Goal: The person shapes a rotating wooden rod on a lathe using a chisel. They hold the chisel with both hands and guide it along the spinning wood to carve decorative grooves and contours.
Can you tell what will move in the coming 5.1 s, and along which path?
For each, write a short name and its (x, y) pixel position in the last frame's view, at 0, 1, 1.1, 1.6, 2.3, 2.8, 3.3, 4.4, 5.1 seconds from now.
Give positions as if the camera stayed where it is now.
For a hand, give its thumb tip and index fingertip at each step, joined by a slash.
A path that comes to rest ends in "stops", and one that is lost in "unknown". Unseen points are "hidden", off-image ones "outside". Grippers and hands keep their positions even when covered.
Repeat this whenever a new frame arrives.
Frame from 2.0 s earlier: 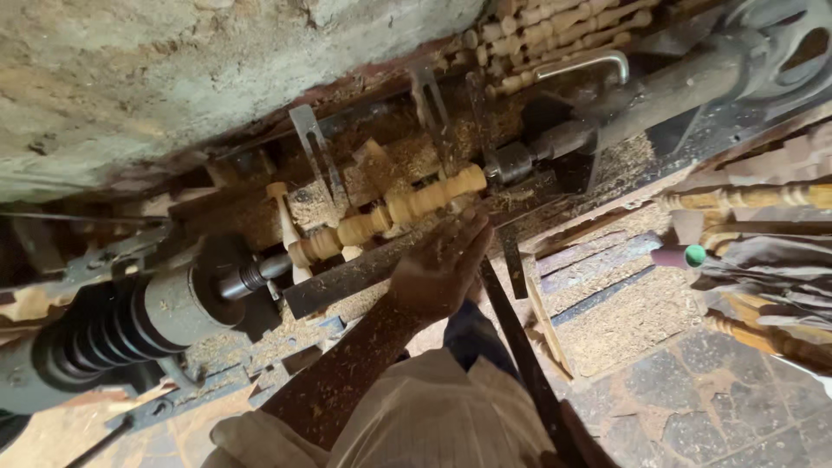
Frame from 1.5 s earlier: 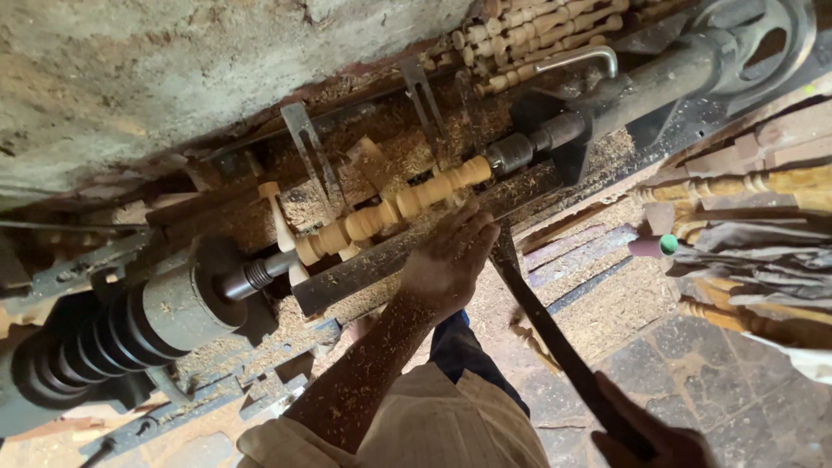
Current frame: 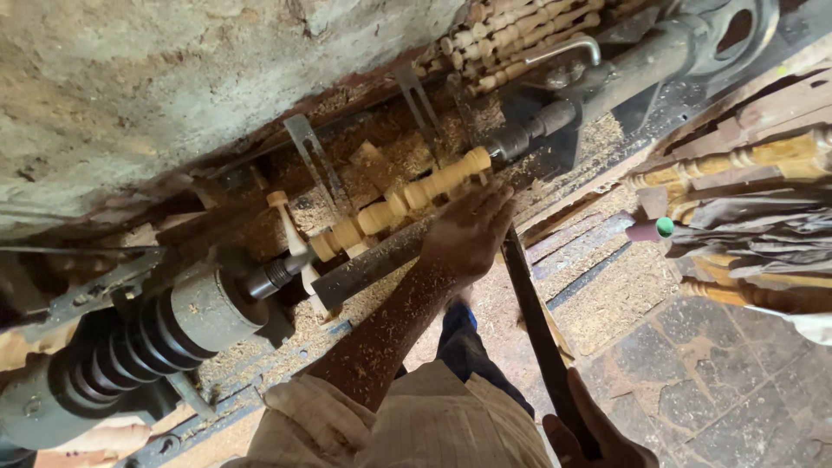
long metal chisel: (536, 322) (598, 265) (603, 257) (589, 246) (533, 324) (588, 298) (592, 228) (575, 258) (561, 262)
left hand: (505, 220)/(511, 197) (510, 206)/(513, 189) (509, 205)/(510, 186) (489, 220)/(486, 194) (503, 223)/(508, 192) (493, 230)/(497, 210) (470, 213)/(475, 188) (463, 221)/(467, 205) (468, 234)/(456, 204)
right hand: (551, 418)/(581, 375) (680, 344)/(670, 292) (691, 327)/(674, 279) (682, 307)/(661, 266) (554, 429)/(580, 377) (662, 390)/(658, 327) (681, 269)/(649, 227) (659, 313)/(636, 261) (634, 313)/(615, 266)

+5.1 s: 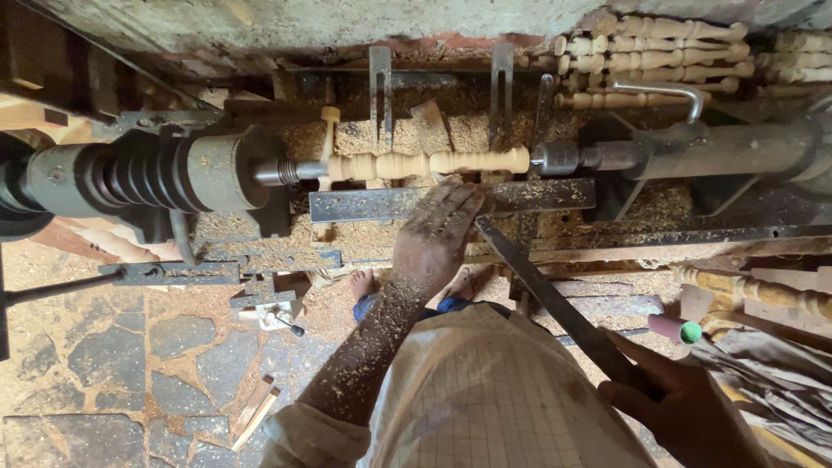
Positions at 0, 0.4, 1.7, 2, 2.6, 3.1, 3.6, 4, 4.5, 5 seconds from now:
long metal chisel: (551, 299) (510, 332) (385, 347) (385, 339) (388, 339) (409, 346) (491, 335) (589, 295) (586, 268) (549, 320)
left hand: (478, 227)/(479, 193) (472, 261)/(476, 222) (421, 237)/(440, 225) (422, 239)/(441, 222) (423, 238)/(443, 222) (432, 242)/(451, 225) (462, 242)/(474, 221) (520, 242)/(520, 209) (515, 221)/(503, 189) (485, 223)/(500, 205)
right hand: (597, 384)/(606, 335) (543, 457)/(563, 399) (339, 456)/(397, 421) (337, 443)/(396, 412) (340, 447)/(396, 409) (367, 460)/(421, 423) (503, 457)/(535, 412) (652, 391)/(652, 338) (657, 344)/(646, 290) (582, 411)/(602, 372)

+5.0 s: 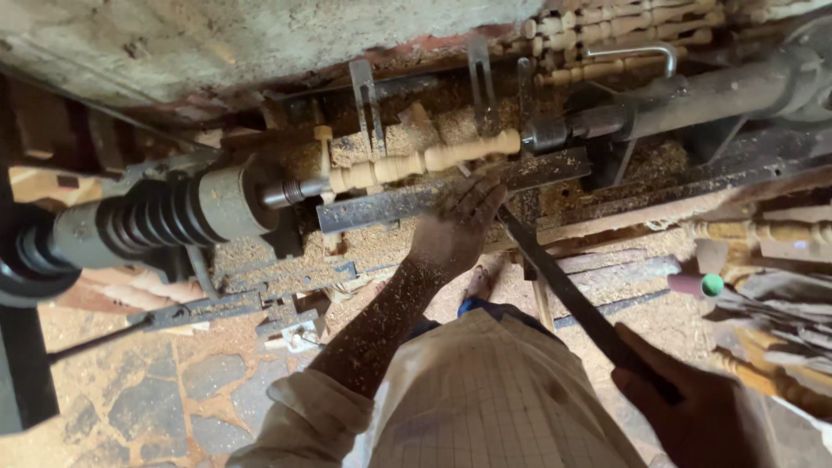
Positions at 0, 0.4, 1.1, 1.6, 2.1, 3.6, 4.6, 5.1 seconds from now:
long metal chisel: (567, 291) (517, 320) (585, 308) (604, 255) (536, 322) (603, 275) (522, 315) (587, 287)
left hand: (488, 209)/(500, 189) (498, 218)/(507, 202) (513, 217)/(525, 196) (523, 210)/(513, 184) (527, 213)/(539, 195) (517, 226)/(517, 184) (517, 219)/(533, 195) (525, 207)/(533, 184)
right hand: (616, 374)/(629, 334) (527, 425)/(560, 391) (631, 421)/(655, 372) (682, 335)/(679, 284) (536, 427)/(577, 394) (660, 357)/(659, 315) (510, 420)/(551, 384) (627, 384)/(643, 334)

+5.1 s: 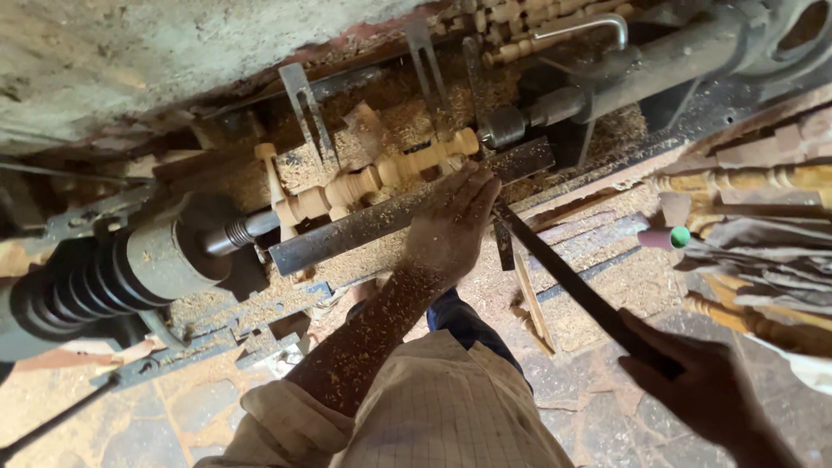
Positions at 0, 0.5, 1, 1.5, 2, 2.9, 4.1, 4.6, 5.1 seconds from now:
long metal chisel: (566, 274) (555, 287) (496, 313) (525, 308) (561, 298) (486, 311) (511, 312) (506, 319) (560, 278)
left hand: (492, 203)/(497, 179) (472, 210)/(480, 180) (479, 210)/(493, 185) (456, 218)/(466, 201) (474, 207)/(478, 186) (482, 211)/(488, 189) (484, 199)/(485, 184) (453, 214)/(461, 199) (455, 205)/(459, 190)
right hand: (616, 362)/(624, 309) (603, 369)/(608, 316) (493, 409)/(529, 364) (568, 408)/(584, 352) (620, 393)/(634, 337) (477, 416)/(519, 374) (526, 415)/(559, 363) (533, 427)/(558, 369) (638, 366)/(631, 311)

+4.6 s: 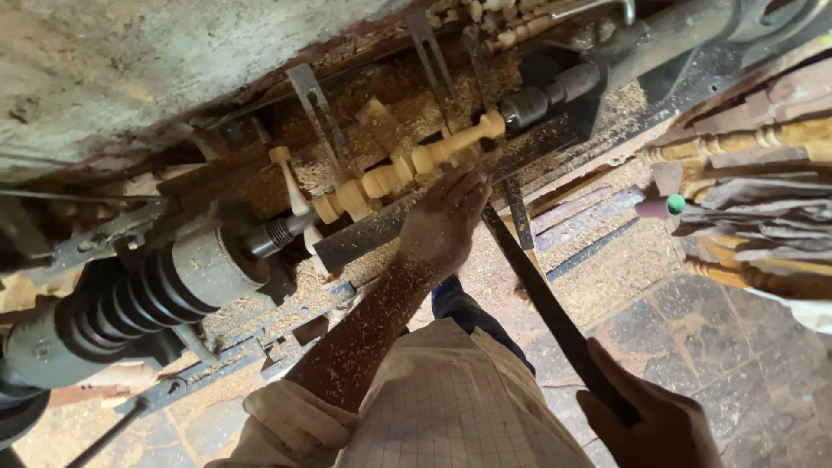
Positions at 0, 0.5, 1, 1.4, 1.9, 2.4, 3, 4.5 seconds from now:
long metal chisel: (541, 294) (586, 249) (586, 203) (587, 219) (563, 272) (546, 285) (526, 306) (603, 229)
left hand: (478, 198)/(484, 182) (479, 189)/(482, 174) (472, 182)/(469, 166) (480, 193)/(471, 169) (481, 205)/(483, 175) (465, 210)/(474, 193) (451, 224)/(468, 195) (504, 171)/(506, 158)
right hand: (577, 393)/(594, 335) (666, 325)/(652, 274) (669, 243)/(641, 204) (663, 268)/(642, 227) (621, 356)/(627, 304) (604, 382)/(613, 325) (567, 403)/(585, 357) (677, 303)/(669, 253)

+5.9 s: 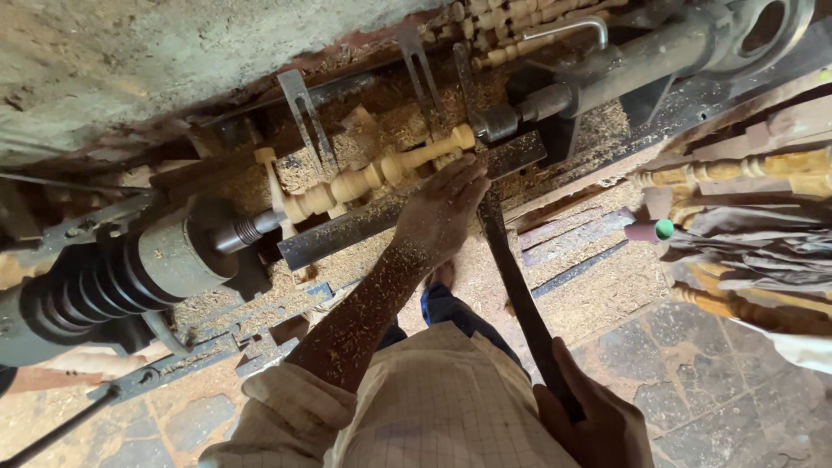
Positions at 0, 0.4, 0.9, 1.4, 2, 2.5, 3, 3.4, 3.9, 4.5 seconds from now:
long metal chisel: (519, 294) (513, 295) (502, 307) (478, 311) (519, 298) (572, 270) (582, 230) (571, 200) (559, 253) (422, 177)
left hand: (473, 195)/(480, 180) (454, 199)/(454, 193) (464, 202)/(478, 183) (469, 207)/(481, 180) (472, 201)/(486, 179) (483, 191)/(487, 174) (470, 185)/(470, 167) (458, 184)/(450, 164) (368, 343)/(346, 335) (324, 396)/(316, 383)
right hand: (537, 391)/(562, 336) (544, 388)/(559, 326) (507, 400)/(536, 348) (470, 402)/(504, 356) (535, 394)/(555, 342) (625, 350)/(624, 297) (663, 284)/(638, 242) (651, 238)/(621, 203) (625, 304)/(615, 273) (436, 230)/(441, 201)

